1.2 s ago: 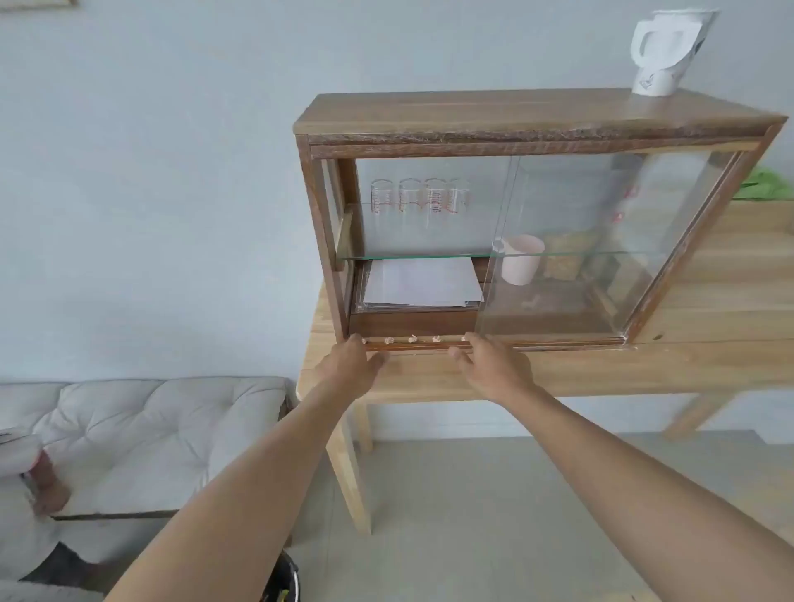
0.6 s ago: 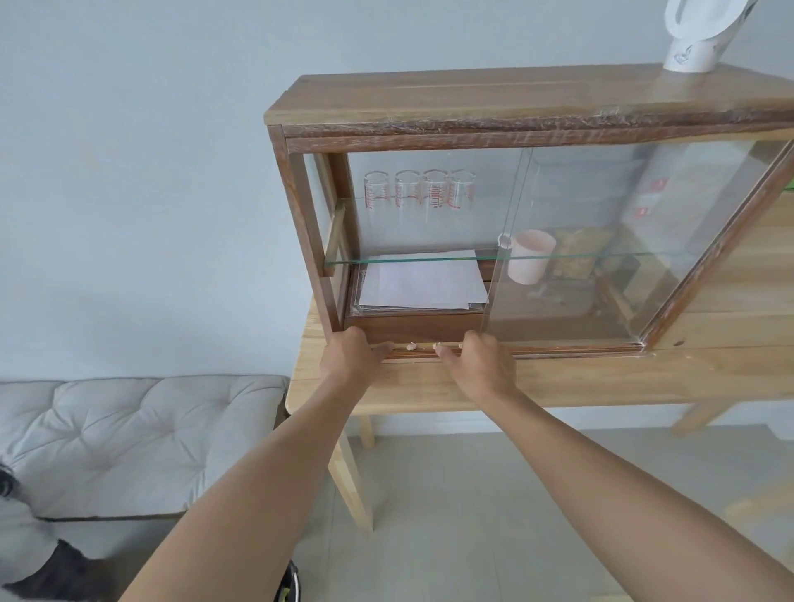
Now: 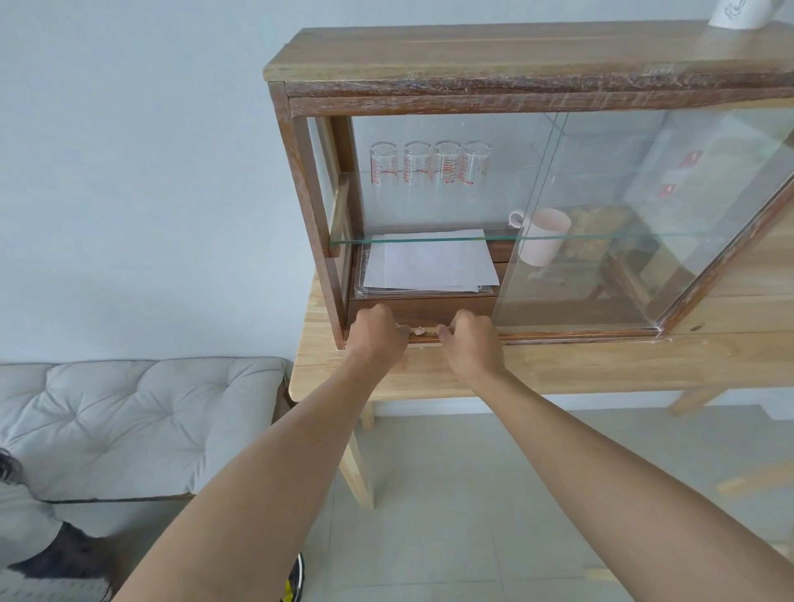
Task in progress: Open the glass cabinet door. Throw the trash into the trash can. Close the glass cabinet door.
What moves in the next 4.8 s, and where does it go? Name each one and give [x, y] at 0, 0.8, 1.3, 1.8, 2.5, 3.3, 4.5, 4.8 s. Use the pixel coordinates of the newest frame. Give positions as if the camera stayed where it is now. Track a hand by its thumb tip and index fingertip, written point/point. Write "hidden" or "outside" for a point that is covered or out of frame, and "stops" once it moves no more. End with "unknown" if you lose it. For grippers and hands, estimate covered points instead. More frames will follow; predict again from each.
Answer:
sliding glass cabinet door: [630, 223] [630, 223] [630, 223] [630, 223] [630, 223] [630, 223] [616, 232] [547, 235]
small pale trash scraps: [404, 330] [403, 348] [279, 394] [212, 539] [244, 599] [244, 599] hidden hidden
small pale trash scraps: [437, 330] [433, 330] [343, 432] [273, 513] [255, 597] [255, 597] hidden hidden
left hand: [400, 326]/[388, 339] [394, 326]/[393, 338] [277, 396]/[279, 408] [200, 546]/[202, 550] outside [192, 446]/[160, 405] [363, 317]/[316, 257] [364, 316]/[310, 255]
right hand: [443, 324]/[456, 337] [437, 326]/[439, 341] [320, 403]/[319, 411] [251, 517]/[250, 523] [259, 590]/[266, 568] [234, 425]/[248, 402] [543, 319]/[588, 234] [479, 326]/[503, 239]

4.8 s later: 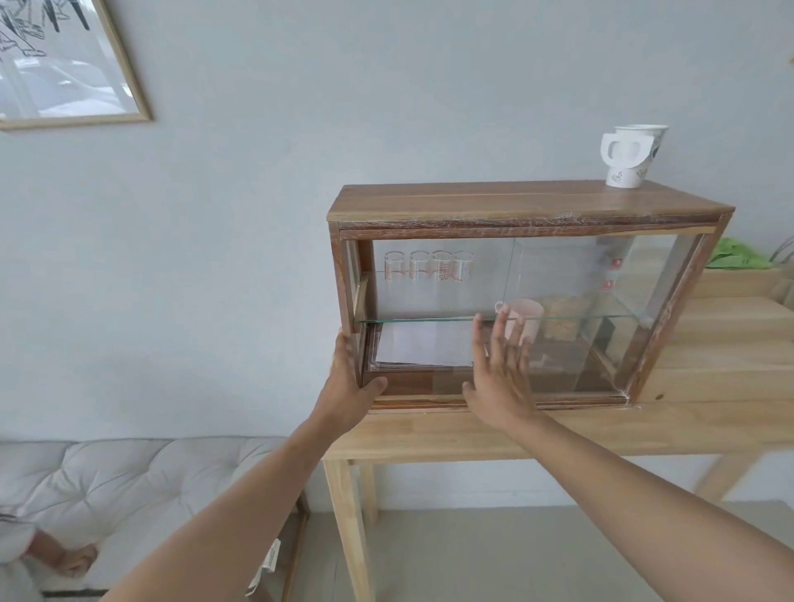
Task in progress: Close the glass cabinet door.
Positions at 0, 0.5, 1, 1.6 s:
sliding glass cabinet door: [521, 318] [492, 318] [490, 318] [438, 316]
right hand: [471, 388]/[484, 319] [493, 382]/[493, 329] [550, 391]/[553, 328] [515, 397]/[498, 332]

